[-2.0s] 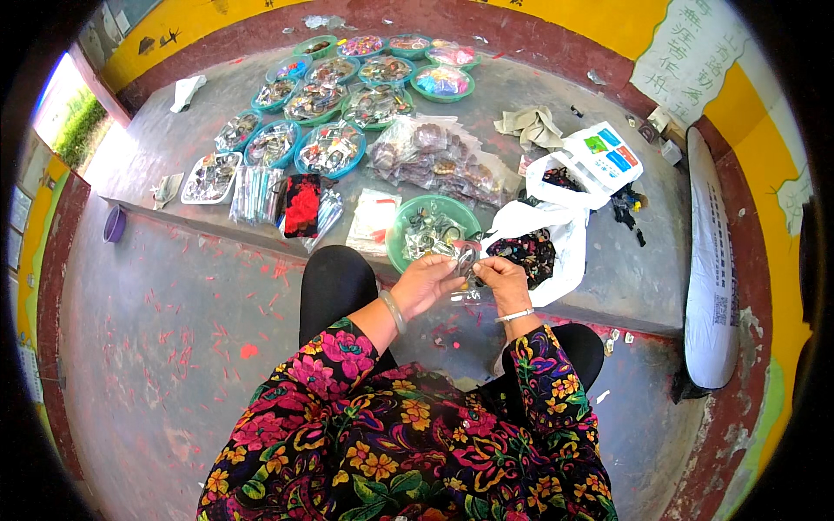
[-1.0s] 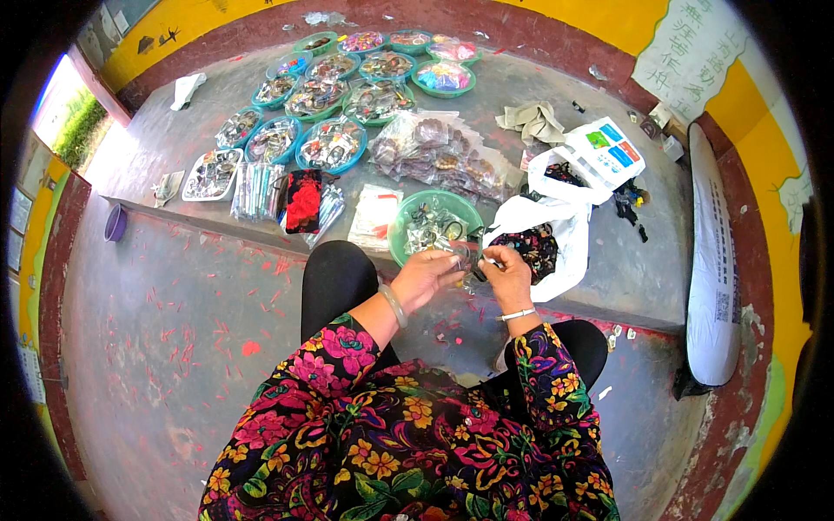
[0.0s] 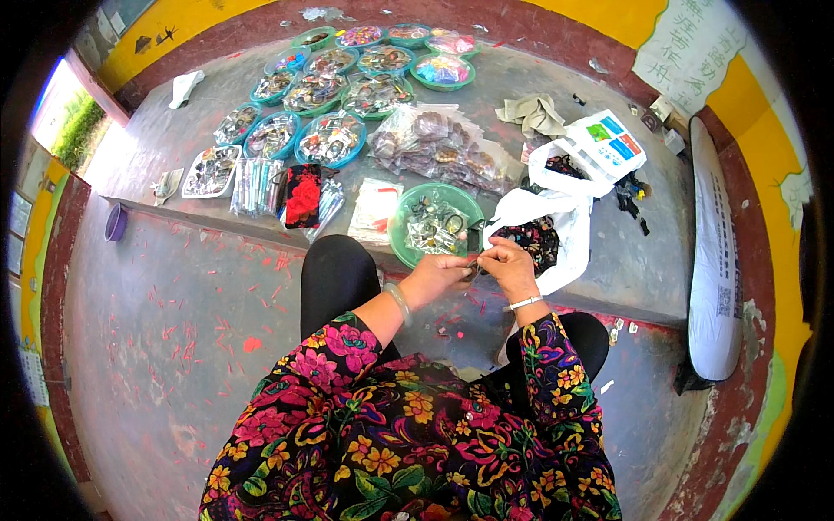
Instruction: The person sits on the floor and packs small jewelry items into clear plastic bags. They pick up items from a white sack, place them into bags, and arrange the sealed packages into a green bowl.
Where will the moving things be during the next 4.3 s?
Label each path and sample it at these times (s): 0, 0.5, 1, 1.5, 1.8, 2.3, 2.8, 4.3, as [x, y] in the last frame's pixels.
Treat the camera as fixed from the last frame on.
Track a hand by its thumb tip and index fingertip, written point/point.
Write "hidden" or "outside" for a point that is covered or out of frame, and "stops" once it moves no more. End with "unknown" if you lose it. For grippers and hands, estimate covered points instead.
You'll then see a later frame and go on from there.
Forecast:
left hand: [466, 272]/[474, 262] [466, 272]/[475, 265] [466, 271]/[473, 267] [456, 255]/[466, 252] [457, 256]/[466, 253] [455, 254]/[465, 252] [456, 253]/[467, 254] [459, 284]/[468, 277]
right hand: [479, 262]/[482, 256] [477, 270]/[474, 266] [470, 283]/[468, 280] [474, 260]/[477, 247] [477, 259]/[475, 257] [483, 252]/[480, 253] [495, 244]/[494, 243] [473, 274]/[475, 276]

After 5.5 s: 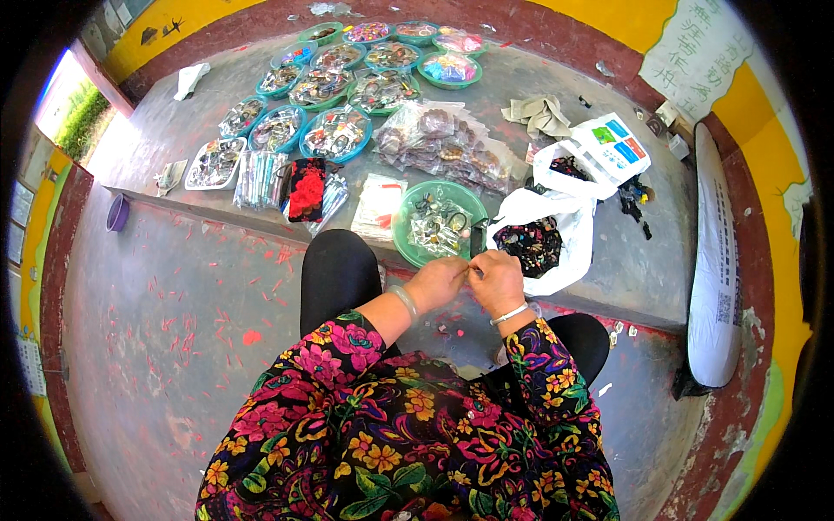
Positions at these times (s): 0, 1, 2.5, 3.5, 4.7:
clear plastic bag with yellow-bead jewelry: [465, 281] [438, 251] [442, 263] [463, 295] [465, 320]
left hand: [464, 275]/[470, 265] [432, 237]/[441, 239] [440, 243]/[449, 246] [449, 272]/[462, 274] [461, 290]/[472, 287]
right hand: [476, 269]/[477, 269] [495, 263]/[496, 262] [643, 358]/[639, 354] [482, 290]/[482, 278] [483, 301]/[477, 292]

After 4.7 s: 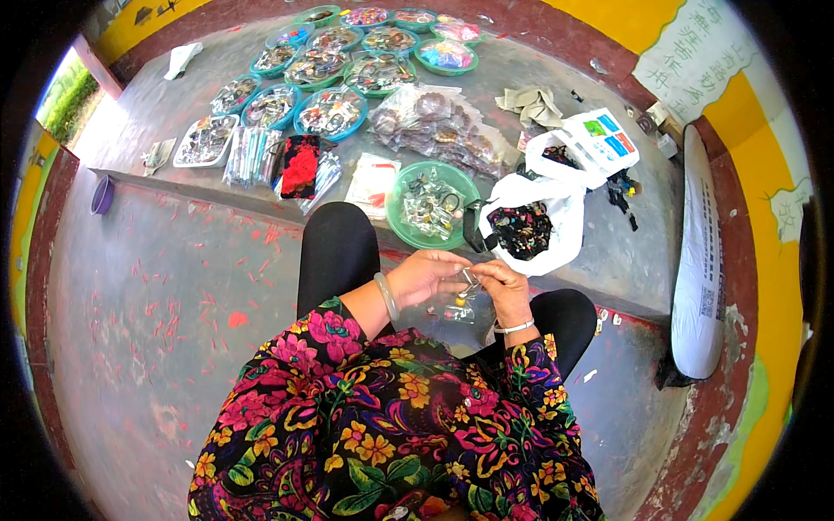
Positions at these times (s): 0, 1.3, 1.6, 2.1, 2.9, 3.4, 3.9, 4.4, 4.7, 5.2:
clear plastic bag with yellow-bead jewelry: [461, 296] [462, 289] [463, 288] [463, 291] [461, 266] [463, 273] [468, 266] [464, 260] [465, 258] [469, 254]
left hand: [457, 266]/[469, 263] [461, 262]/[469, 266] [459, 258]/[468, 263] [466, 270]/[470, 272] [444, 240]/[452, 240] [452, 249]/[455, 253] [444, 240]/[448, 248] stops

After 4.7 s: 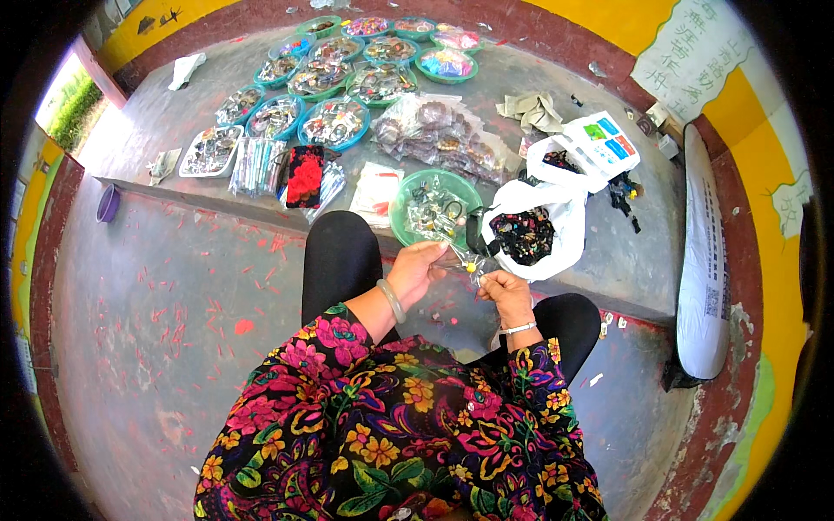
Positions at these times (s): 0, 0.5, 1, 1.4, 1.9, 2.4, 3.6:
clear plastic bag with yellow-bead jewelry: [468, 264] [472, 260] [473, 262] [442, 244] [434, 230] stops
left hand: [443, 241]/[449, 248] [446, 244]/[454, 250] [449, 250]/[454, 252] [425, 244]/[427, 244] [419, 240]/[425, 245] [373, 215]/[375, 216] [374, 207]/[372, 210]
right hand: [483, 278]/[481, 282] [489, 276]/[486, 282] [487, 278]/[485, 284] [489, 280]/[484, 276] [484, 283]/[477, 282] [478, 289]/[471, 288] [467, 299]/[461, 299]

